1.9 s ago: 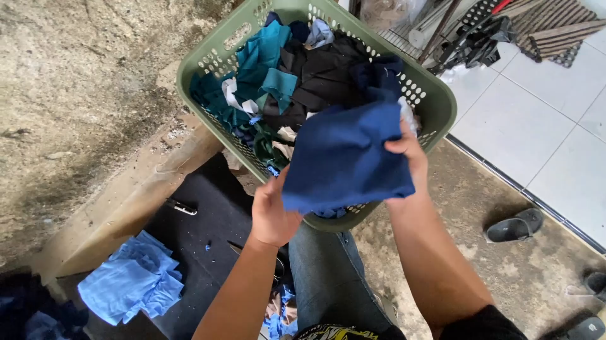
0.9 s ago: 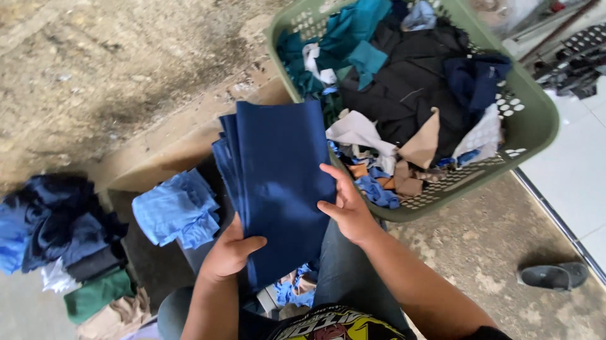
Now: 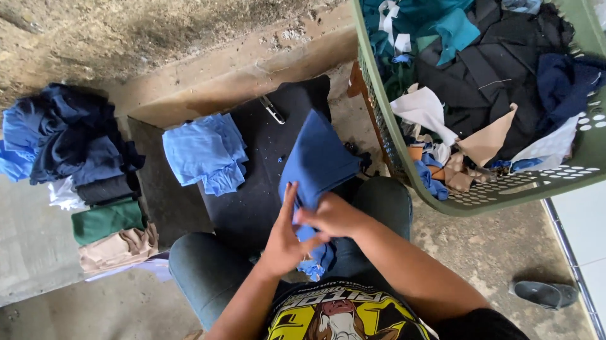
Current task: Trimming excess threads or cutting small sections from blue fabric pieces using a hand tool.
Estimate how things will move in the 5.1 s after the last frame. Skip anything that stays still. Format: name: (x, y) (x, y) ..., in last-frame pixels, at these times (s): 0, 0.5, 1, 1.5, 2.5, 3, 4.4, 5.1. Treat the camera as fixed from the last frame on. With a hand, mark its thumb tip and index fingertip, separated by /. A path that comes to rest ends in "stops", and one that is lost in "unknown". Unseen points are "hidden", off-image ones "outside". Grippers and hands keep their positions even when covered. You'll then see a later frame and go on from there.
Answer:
navy blue folded fabric: (317, 170) (277, 201) (266, 168) (267, 168) (280, 171) (287, 179) stops
left hand: (331, 236)/(296, 182) (278, 206)/(281, 212) (241, 201)/(240, 186) (248, 214)/(231, 193) (249, 225)/(237, 220) (246, 221)/(229, 214) (234, 219)/(225, 213) (240, 226)/(239, 231)
right hand: (298, 217)/(295, 203) (292, 228)/(281, 184) (329, 174)/(326, 156) (278, 201)/(275, 176) (348, 188)/(359, 182) (343, 192)/(365, 184) (343, 174)/(352, 167) (343, 172)/(351, 174)

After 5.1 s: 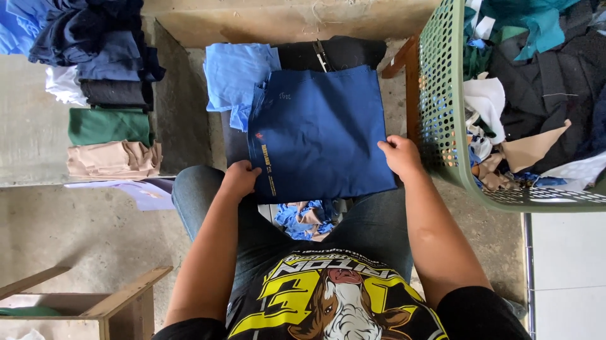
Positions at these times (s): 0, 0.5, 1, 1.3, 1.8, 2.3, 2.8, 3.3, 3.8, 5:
navy blue folded fabric: (320, 135) (320, 135) (323, 134) (326, 134) (330, 134) (326, 134) (325, 135) (314, 139) (308, 121) (303, 150)
left hand: (259, 169)/(256, 174) (268, 172)/(255, 167) (270, 134)/(246, 133) (276, 133)/(270, 128) (295, 154)/(289, 127) (261, 131)/(249, 133) (269, 135)/(259, 132) (248, 124)/(253, 122) (222, 100)/(230, 115) (241, 165)/(226, 156)
right hand: (377, 144)/(382, 149) (378, 144)/(388, 143) (376, 148)/(387, 143) (374, 148)/(384, 144) (375, 149)/(384, 144) (379, 138)/(392, 128) (370, 126)/(380, 115) (380, 143)/(382, 115) (383, 106)/(381, 111) (366, 165)/(372, 151)

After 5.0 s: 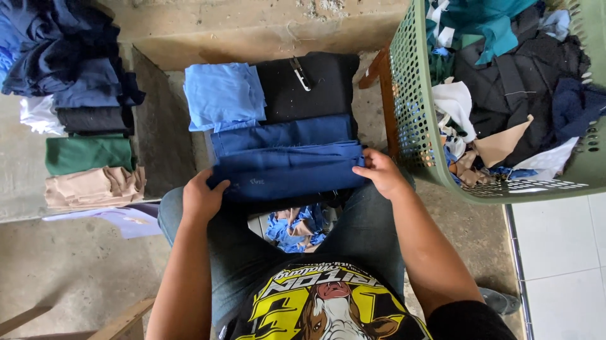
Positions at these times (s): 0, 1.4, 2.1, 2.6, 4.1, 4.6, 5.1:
small black thread snips: (300, 74) (300, 74) (306, 92) (320, 119) (327, 164) (311, 180) (256, 187)
left hand: (226, 180)/(210, 173) (240, 171)/(231, 165) (242, 176)/(239, 170) (241, 172)/(236, 162) (231, 184)/(225, 179) (231, 189)/(220, 175) (241, 187)/(235, 183)
right hand: (349, 170)/(354, 157) (341, 133)/(352, 123) (303, 103)/(310, 101) (320, 122)/(320, 119) (328, 168)/(325, 161) (307, 182)/(309, 173) (252, 193)/(254, 183)

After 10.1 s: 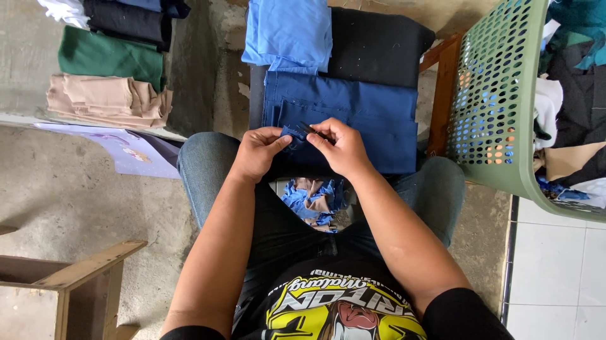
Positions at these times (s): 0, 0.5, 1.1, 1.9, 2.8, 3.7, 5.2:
right hand: (306, 136)/(310, 129) (300, 139)/(303, 130) (298, 138)/(302, 131) (295, 138)/(300, 131) (294, 137)/(299, 130) (294, 136)/(299, 129) (292, 136)/(290, 128)

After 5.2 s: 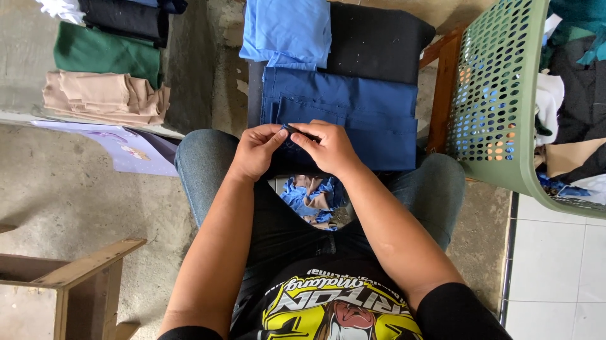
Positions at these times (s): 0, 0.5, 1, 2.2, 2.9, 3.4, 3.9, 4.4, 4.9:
small black thread snips: (303, 133) (303, 134) (332, 125) (345, 133) (327, 137) (332, 139) (336, 138) (335, 145) (328, 145)
left hand: (289, 129)/(295, 131) (291, 130)/(296, 133) (276, 121)/(284, 125) (296, 140)/(295, 137) (292, 139)/(287, 116) (300, 141)/(290, 121) (304, 147)/(303, 138) (303, 144)/(307, 140) (301, 142)/(306, 137)
right hand: (290, 133)/(288, 124) (290, 133)/(288, 124) (312, 125)/(315, 110) (331, 131)/(328, 119) (320, 146)/(322, 137) (323, 142)/(323, 136) (324, 141)/(324, 137) (322, 152)/(321, 137) (316, 150)/(315, 138)

